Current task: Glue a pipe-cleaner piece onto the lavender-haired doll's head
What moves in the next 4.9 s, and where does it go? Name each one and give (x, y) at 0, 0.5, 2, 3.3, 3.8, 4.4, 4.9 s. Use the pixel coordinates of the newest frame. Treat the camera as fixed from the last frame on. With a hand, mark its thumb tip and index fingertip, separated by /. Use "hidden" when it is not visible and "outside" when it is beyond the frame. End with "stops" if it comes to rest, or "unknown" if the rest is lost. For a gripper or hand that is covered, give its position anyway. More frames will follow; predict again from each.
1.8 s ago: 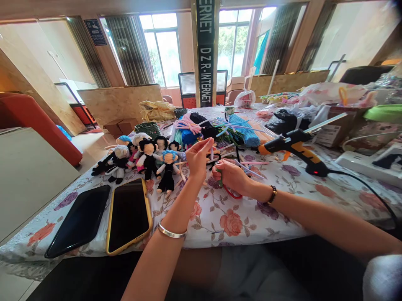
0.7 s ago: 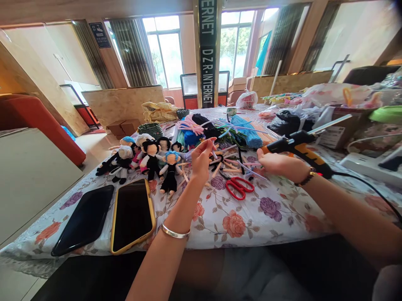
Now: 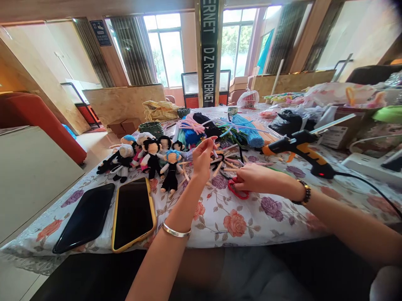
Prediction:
red-handled scissors: (236, 186) hidden (238, 178) stops

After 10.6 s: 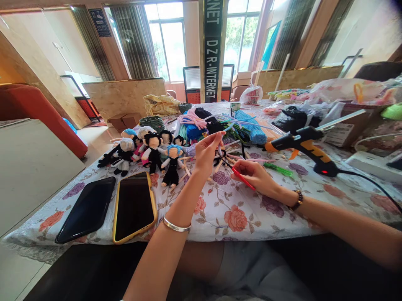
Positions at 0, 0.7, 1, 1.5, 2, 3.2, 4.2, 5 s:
red-handled scissors: (237, 173) (237, 173) (237, 173) (244, 164) (241, 168) (237, 171) (238, 169) (241, 166)
left hand: (223, 132)/(226, 133) (223, 133)/(225, 135) (222, 133)/(225, 135) (217, 131)/(217, 134) (216, 130)/(213, 135) (218, 131)/(218, 134) stops
right hand: (229, 177)/(235, 176) (229, 177)/(235, 177) (229, 177)/(235, 177) (239, 163)/(240, 166) (235, 170)/(239, 172) (229, 174)/(238, 174) (231, 173)/(237, 173) (231, 167)/(238, 168)

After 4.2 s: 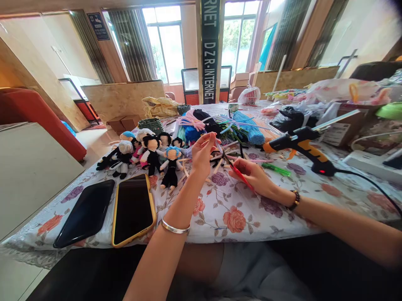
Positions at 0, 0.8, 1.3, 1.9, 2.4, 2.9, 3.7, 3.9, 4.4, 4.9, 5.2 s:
red-handled scissors: (236, 171) (239, 167) (234, 176) (250, 159) (250, 158) (248, 161) (251, 157) (250, 158) (250, 157) (243, 166) (241, 169)
lavender pipe-cleaner piece: (218, 145) (216, 144) (212, 146) (223, 148) (237, 155) (236, 155) (237, 150) (235, 150) (233, 148) (217, 139) (217, 140)
left hand: (216, 133)/(216, 136) (215, 133)/(217, 134) (213, 133)/(214, 134) (227, 138)/(226, 136) (246, 164)/(241, 148) (246, 163)/(238, 146) (238, 148)/(237, 156) (239, 149)/(238, 155) (237, 149)/(237, 152) (221, 139)/(220, 143) (221, 141)/(217, 147)
right hand: (229, 174)/(236, 174) (229, 168)/(236, 169) (235, 179)/(234, 176) (241, 155)/(245, 166) (239, 160)/(244, 157) (238, 164)/(242, 162) (240, 156)/(247, 153) (239, 157)/(247, 154) (241, 155)/(246, 154) (235, 165)/(243, 170) (234, 171)/(241, 171)

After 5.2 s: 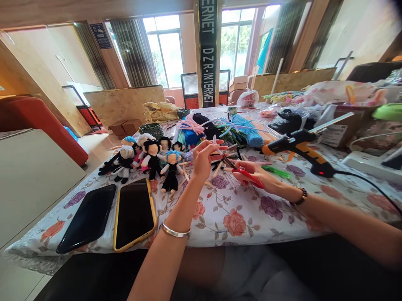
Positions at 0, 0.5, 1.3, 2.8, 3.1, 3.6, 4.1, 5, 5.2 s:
lavender pipe-cleaner piece: (216, 144) (220, 147) (221, 147) (224, 145) stops
left hand: (220, 145)/(216, 151) (223, 148)/(219, 152) (223, 148)/(222, 152) (230, 146)/(226, 148) stops

